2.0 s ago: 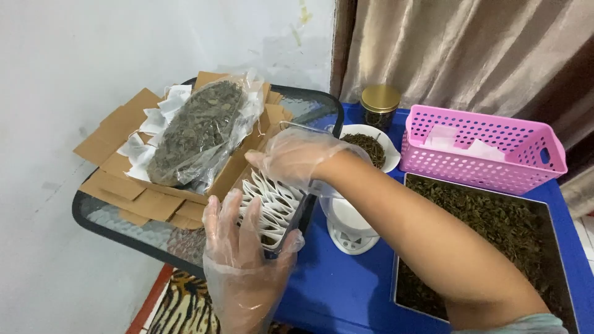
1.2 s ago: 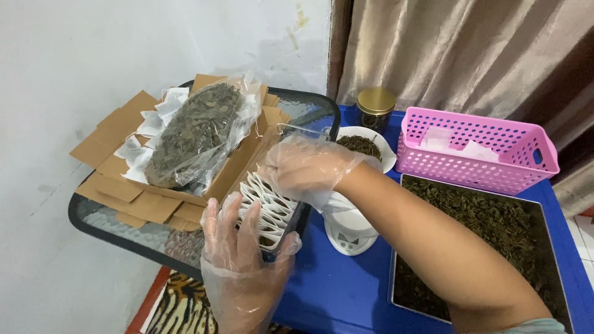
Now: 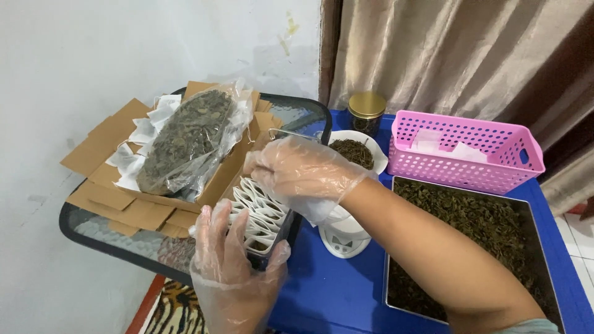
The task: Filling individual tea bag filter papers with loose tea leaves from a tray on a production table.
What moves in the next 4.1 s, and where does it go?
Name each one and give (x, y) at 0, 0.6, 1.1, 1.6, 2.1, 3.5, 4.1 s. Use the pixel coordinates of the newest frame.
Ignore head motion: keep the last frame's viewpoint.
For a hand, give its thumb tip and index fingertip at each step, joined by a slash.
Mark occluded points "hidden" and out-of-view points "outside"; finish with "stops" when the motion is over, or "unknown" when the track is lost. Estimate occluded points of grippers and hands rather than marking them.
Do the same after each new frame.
white tea bag filter paper: hidden (473, 153) (473, 153) (473, 153) hidden (515, 145) (486, 225)
left hand: (282, 241)/(243, 214) (285, 248)/(239, 218) (420, 311)/(413, 302) (520, 231)/(513, 220) (468, 156)/(462, 151) (542, 155)/(541, 138) (496, 235)/(485, 200)
right hand: (258, 170)/(249, 174) (298, 174)/(277, 154) (522, 273)/(509, 243) (553, 256)/(533, 239) (489, 154)/(488, 154) (549, 159)/(537, 141) (526, 224)/(519, 219)

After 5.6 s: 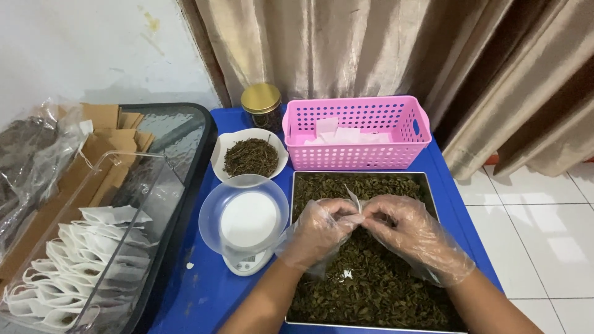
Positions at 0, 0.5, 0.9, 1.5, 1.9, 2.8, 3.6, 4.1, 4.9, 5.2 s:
white tea bag filter paper: (355, 206) (353, 207) (355, 204) (352, 200) (352, 205) (358, 203) (359, 215) (355, 218) (358, 226) (360, 221)
left hand: (368, 217)/(366, 215) (363, 216)/(358, 222) (365, 219)/(366, 216) (357, 217)/(356, 224) (359, 220)/(356, 223) (355, 216)/(341, 228) (358, 225)/(349, 237) (346, 229)/(345, 233) (354, 233)/(347, 240) (359, 235)/(357, 223)
right hand: (362, 217)/(358, 217) (362, 224)/(359, 221) (361, 223)/(359, 219) (358, 225)/(356, 217) (361, 223)/(353, 222) (367, 217)/(364, 217) (374, 219)/(368, 220) (373, 225)/(355, 218) (358, 220)/(355, 199) (358, 231)/(355, 208)

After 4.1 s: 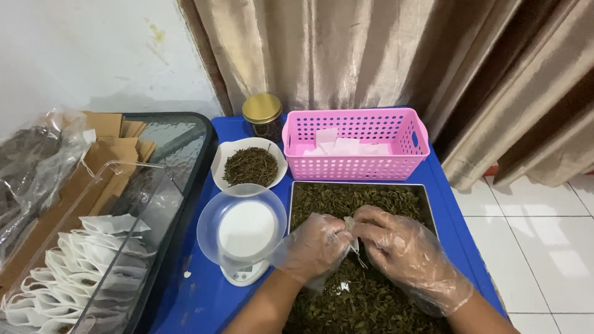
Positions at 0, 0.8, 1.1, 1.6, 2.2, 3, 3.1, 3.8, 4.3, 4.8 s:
white tea bag filter paper: (352, 232) (355, 240) (356, 236) (354, 241) (330, 215) (330, 217) (331, 216) (337, 221) stops
left hand: (344, 242)/(342, 246) (351, 247)/(344, 253) (356, 249)/(353, 237) (353, 248)/(349, 244) (339, 219)/(331, 217) (345, 224)/(335, 217) (347, 224)/(337, 217) (350, 224)/(343, 219) (347, 223)/(341, 219) (342, 225)/(340, 225)
right hand: (369, 239)/(352, 233) (354, 234)/(353, 213) (354, 245)/(352, 223) (374, 240)/(348, 233) (360, 266)/(367, 224) (369, 238)/(352, 212) (382, 227)/(374, 203) (382, 229)/(371, 213) (402, 224)/(395, 211) (376, 261)/(370, 248)

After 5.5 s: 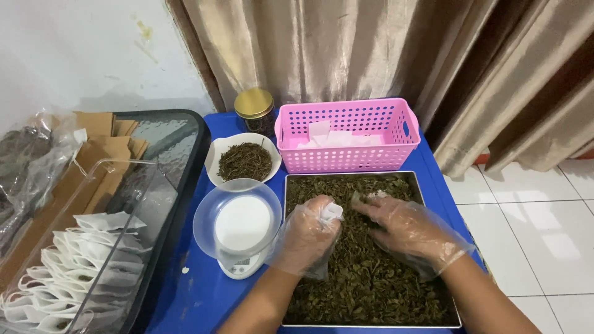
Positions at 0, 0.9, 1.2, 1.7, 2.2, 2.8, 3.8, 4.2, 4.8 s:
white tea bag filter paper: (331, 212) (334, 216) (335, 216) (335, 215) (339, 222) (346, 229) stops
pinch of dried tea leaves: hidden hidden hidden (364, 209) (365, 212) (364, 217) (359, 217) (354, 218) (349, 221)
left hand: (341, 214)/(335, 211) (341, 216)/(336, 215) (341, 214)/(336, 215) (338, 211)/(333, 215) (348, 221)/(340, 221) (359, 238)/(351, 232) (360, 241)/(357, 224) (358, 238)/(349, 227) (357, 234)/(355, 221)
right hand: (374, 234)/(355, 202) (372, 234)/(353, 216) (364, 222)/(353, 199) (367, 224)/(354, 203) (368, 218)/(356, 207) (364, 230)/(348, 207) (361, 228)/(357, 210) (362, 225)/(357, 213) (359, 225)/(351, 211)

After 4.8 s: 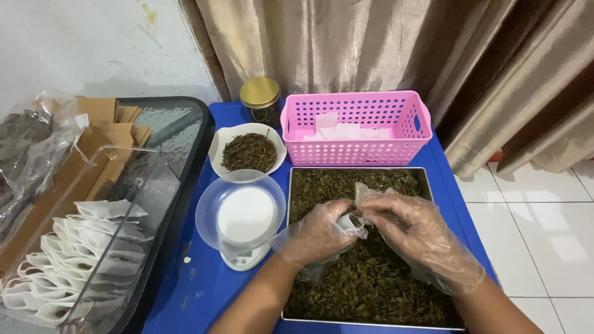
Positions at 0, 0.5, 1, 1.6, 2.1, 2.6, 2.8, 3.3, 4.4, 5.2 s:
white tea bag filter paper: (351, 224) (349, 221) (349, 220) (365, 222) (356, 214) (357, 217) (353, 217) (359, 212) (354, 217) (359, 213)
left hand: (365, 230)/(363, 217) (360, 224)/(359, 215) (365, 229)/(356, 216) (361, 214)/(354, 206) (344, 206)/(345, 203) (347, 213)/(348, 207) (351, 214)/(352, 210) (350, 209)/(348, 206) (355, 215)/(354, 210) (356, 211)/(355, 206)
right hand: (369, 221)/(361, 207) (370, 221)/(360, 212) (359, 238)/(351, 217) (374, 207)/(365, 202) (374, 211)/(364, 207) (373, 217)/(361, 213) (370, 228)/(353, 219) (373, 212)/(365, 206) (356, 234)/(355, 224) (373, 218)/(361, 209)

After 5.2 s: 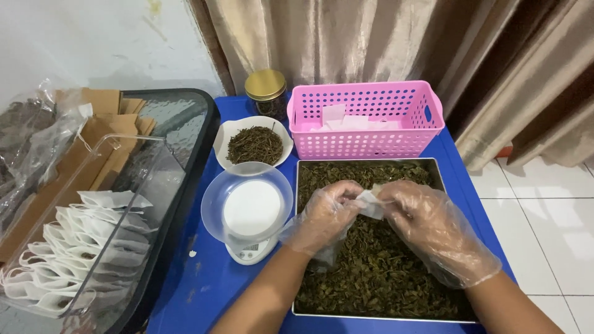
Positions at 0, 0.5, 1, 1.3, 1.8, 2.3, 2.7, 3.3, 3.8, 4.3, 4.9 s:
white tea bag filter paper: (369, 204) (362, 211) (370, 208) (371, 203) (359, 194) (353, 192) (357, 198) (361, 205) (362, 205) (360, 201) (358, 200)
pinch of dried tea leaves: hidden hidden hidden hidden hidden hidden (382, 220) (378, 196) (377, 200) hidden hidden
left hand: (366, 202)/(365, 197) (364, 203)/(367, 200) (363, 207)/(369, 197) (372, 207)/(372, 191) (351, 204)/(356, 184) (344, 199)/(351, 185) (347, 204)/(354, 192) (348, 213)/(359, 199) (354, 211)/(361, 196) (352, 210)/(358, 200) (358, 197)/(358, 192)
right hand: (384, 209)/(372, 199) (374, 222)/(373, 225) (386, 211)/(369, 202) (375, 203)/(368, 198) (379, 203)/(380, 195) (375, 266)/(355, 260) (378, 231)/(371, 224) (383, 199)/(378, 189) (377, 205)/(374, 189) (374, 213)/(367, 188) (385, 205)/(373, 191)

